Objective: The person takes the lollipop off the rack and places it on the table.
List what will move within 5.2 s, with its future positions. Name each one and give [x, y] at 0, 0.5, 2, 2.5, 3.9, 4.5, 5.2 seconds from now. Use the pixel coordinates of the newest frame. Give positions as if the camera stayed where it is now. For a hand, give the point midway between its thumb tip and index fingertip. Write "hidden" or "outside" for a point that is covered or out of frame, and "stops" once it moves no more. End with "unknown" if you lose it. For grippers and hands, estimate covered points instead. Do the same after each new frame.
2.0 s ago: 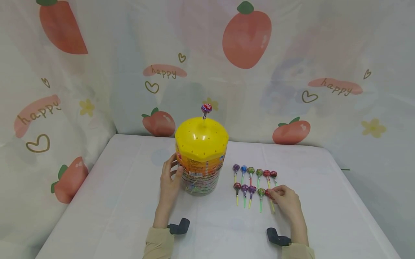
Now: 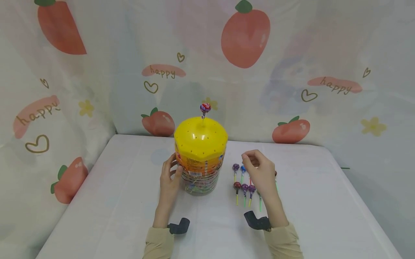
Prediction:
purple and pink lollipop: [205, 111] [205, 111] [205, 110] [204, 110] [231, 126] [247, 151] [252, 166]
right hand: [250, 155] [242, 140] [216, 111] [212, 109] [239, 125] [254, 150] [260, 165]

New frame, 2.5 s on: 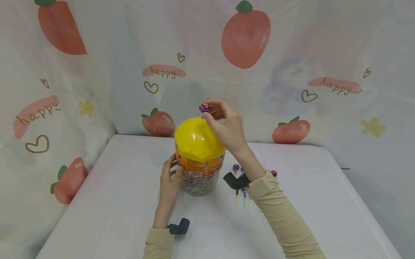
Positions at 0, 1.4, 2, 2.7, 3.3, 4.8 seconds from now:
purple and pink lollipop: [204, 110] [232, 126] [247, 151] [252, 167] [259, 171] [277, 192]
right hand: [212, 109] [239, 125] [255, 150] [260, 165] [267, 168] [285, 189]

